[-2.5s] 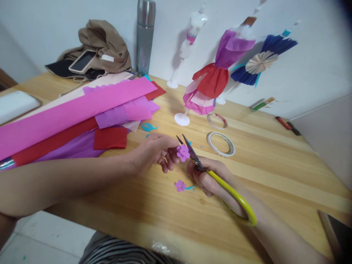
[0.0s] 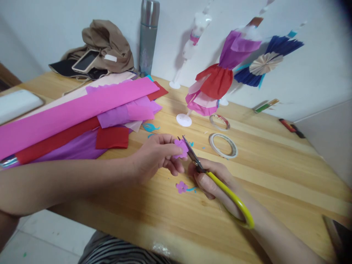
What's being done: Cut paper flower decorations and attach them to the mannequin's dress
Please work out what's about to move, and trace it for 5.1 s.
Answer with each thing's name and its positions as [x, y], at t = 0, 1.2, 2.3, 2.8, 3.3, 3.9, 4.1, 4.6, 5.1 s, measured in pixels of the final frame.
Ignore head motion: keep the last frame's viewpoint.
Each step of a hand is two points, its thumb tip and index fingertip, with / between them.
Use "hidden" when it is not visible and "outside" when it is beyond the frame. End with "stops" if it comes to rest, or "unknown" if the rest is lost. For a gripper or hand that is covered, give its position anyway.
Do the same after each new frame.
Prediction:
scissors with yellow and red handles: [209, 175] [207, 172] [186, 178] [182, 179] stops
purple paper flower cutout: [181, 149] [180, 143] [179, 142] [182, 150] [180, 151] [174, 141] [163, 140] [155, 143] hidden
purple paper flower cutout: [182, 149] [182, 144] [180, 143] [185, 151] [185, 152] [190, 152] [190, 151] [187, 152] [183, 154]
left hand: [189, 152]/[184, 156] [184, 144]/[182, 153] [181, 145]/[177, 154] [184, 152]/[178, 161] [186, 153]/[177, 159] [173, 141]/[171, 150] [164, 140]/[157, 145] [153, 127]/[150, 132] [182, 149]/[170, 158]
right hand: [195, 171]/[196, 183] [192, 170]/[191, 178] [191, 190]/[178, 160] [183, 157]/[183, 157] [185, 155]/[190, 160] [189, 150]/[192, 157] [191, 149]/[190, 157] [188, 150]/[188, 159] [183, 153]/[185, 161]

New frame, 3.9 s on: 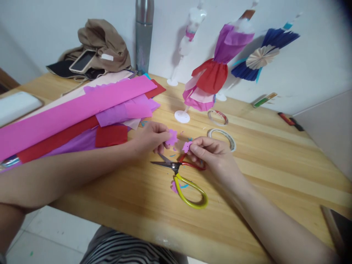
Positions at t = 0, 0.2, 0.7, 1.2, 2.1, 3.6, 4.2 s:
purple paper flower cutout: [172, 137] [161, 137] [154, 140] stops
purple paper flower cutout: [187, 147] [188, 146] [185, 147] [180, 150] [179, 153] [181, 150] [181, 147]
left hand: [171, 137]/[169, 146] [162, 136]/[156, 142] [151, 125]/[148, 129] [179, 145]/[168, 154] [177, 153]/[173, 160] [183, 140]/[175, 154] [185, 148]/[172, 156]
right hand: [186, 145]/[189, 152] [188, 144]/[188, 152] [185, 145]/[186, 154] [180, 148]/[183, 156] [176, 155]/[182, 159] [179, 149]/[184, 157] [177, 153]/[182, 156]

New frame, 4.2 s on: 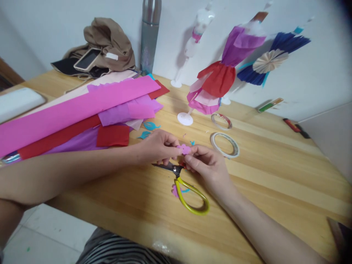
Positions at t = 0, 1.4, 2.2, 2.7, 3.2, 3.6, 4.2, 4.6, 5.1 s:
purple paper flower cutout: [156, 141] [156, 141] [156, 141] [156, 141] [153, 140] [175, 147] [174, 151] [174, 152] [172, 149]
purple paper flower cutout: [184, 150] [185, 154] [179, 175] [186, 207] [181, 193] [176, 155] [174, 154] [175, 153] [172, 150]
left hand: [188, 151]/[175, 159] [187, 155]/[182, 163] [180, 176]/[164, 179] [189, 208]/[171, 214] [186, 194]/[167, 198] [173, 155]/[167, 162] [173, 152]/[167, 160] [172, 152]/[168, 161] [169, 149]/[166, 159]
right hand: [180, 156]/[184, 159] [187, 152]/[189, 159] [177, 169]/[184, 180] [165, 147]/[169, 150] [152, 135]/[157, 140] [174, 145]/[180, 148] [171, 155]/[179, 154] [171, 155]/[177, 155] [170, 157]/[174, 151]

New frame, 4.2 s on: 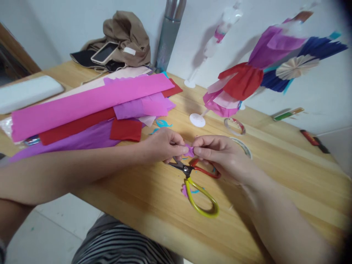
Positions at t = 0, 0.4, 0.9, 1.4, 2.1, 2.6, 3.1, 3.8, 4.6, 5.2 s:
purple paper flower cutout: [189, 150] [189, 151] [186, 148] [186, 149] [186, 148] [170, 139] [170, 139] [173, 138] [185, 140] [184, 146]
purple paper flower cutout: [190, 153] [190, 152] [186, 148] [187, 149] [188, 148] [189, 147] [190, 146] [186, 149] stops
left hand: [187, 151]/[181, 158] [185, 151]/[182, 159] [182, 147]/[179, 157] [181, 149]/[177, 158] [190, 160]/[187, 156] [164, 128]/[162, 133] [165, 136]/[169, 134] [168, 135]/[165, 138] [186, 145]/[180, 147] [182, 148]/[174, 152]
right hand: [188, 153]/[195, 154] [187, 153]/[192, 154] [186, 155]/[188, 150] [186, 154]/[187, 150] [184, 148]/[190, 150] [188, 143]/[191, 147] [188, 143]/[191, 147] [184, 147]/[188, 150] [187, 144]/[187, 146] [187, 144]/[187, 149]

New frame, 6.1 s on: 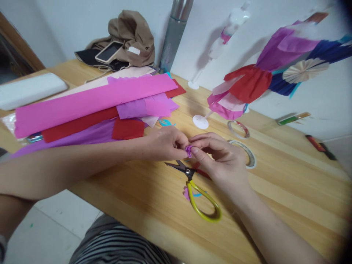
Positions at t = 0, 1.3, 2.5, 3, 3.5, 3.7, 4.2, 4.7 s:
purple paper flower cutout: [189, 150] [189, 150] hidden hidden [176, 139] [174, 139] [184, 135] [194, 135]
purple paper flower cutout: [189, 152] [189, 151] [187, 152] [201, 138] [182, 117] [176, 115] [178, 121] [182, 126]
left hand: [187, 153]/[179, 158] [182, 154]/[174, 156] [182, 152]/[175, 156] [194, 140]/[194, 140] [178, 124]/[177, 130] [173, 118]/[172, 124] [178, 124]/[175, 130] [182, 129]/[179, 134]
right hand: [188, 147]/[187, 152] [188, 153]/[183, 146] [186, 152]/[192, 157] [199, 139]/[203, 142] [190, 140]/[191, 139] [179, 140]/[176, 137] [183, 137]/[185, 139] [188, 136]/[194, 130]

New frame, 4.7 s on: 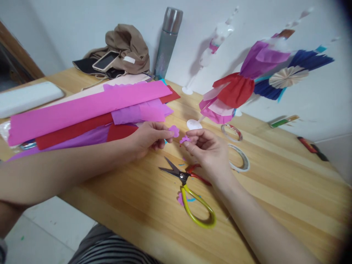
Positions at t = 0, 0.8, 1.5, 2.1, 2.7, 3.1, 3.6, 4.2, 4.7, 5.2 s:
purple paper flower cutout: [184, 139] [181, 146] [176, 151] [179, 146] [181, 146] [182, 146] [181, 147] [183, 145] [182, 147] [178, 143]
purple paper flower cutout: [174, 131] [178, 140] [176, 142] [180, 143] [182, 144] [182, 144] [181, 145] [182, 144] [182, 147] [178, 142]
left hand: [175, 134]/[171, 139] [177, 144]/[175, 149] [175, 144]/[174, 150] [180, 147]/[179, 153] [184, 150]/[183, 154] [184, 148]/[184, 152] [182, 150]/[181, 155] [173, 154]/[184, 144] [182, 147]/[179, 154] [179, 142]/[177, 149]
right hand: [180, 141]/[186, 135] [175, 151]/[183, 146] [174, 150]/[179, 149] [180, 145]/[184, 148] [181, 143]/[187, 148] [181, 142]/[187, 147] [179, 144]/[182, 143] [183, 143]/[185, 147] [185, 143]/[187, 146] [189, 167]/[186, 170]

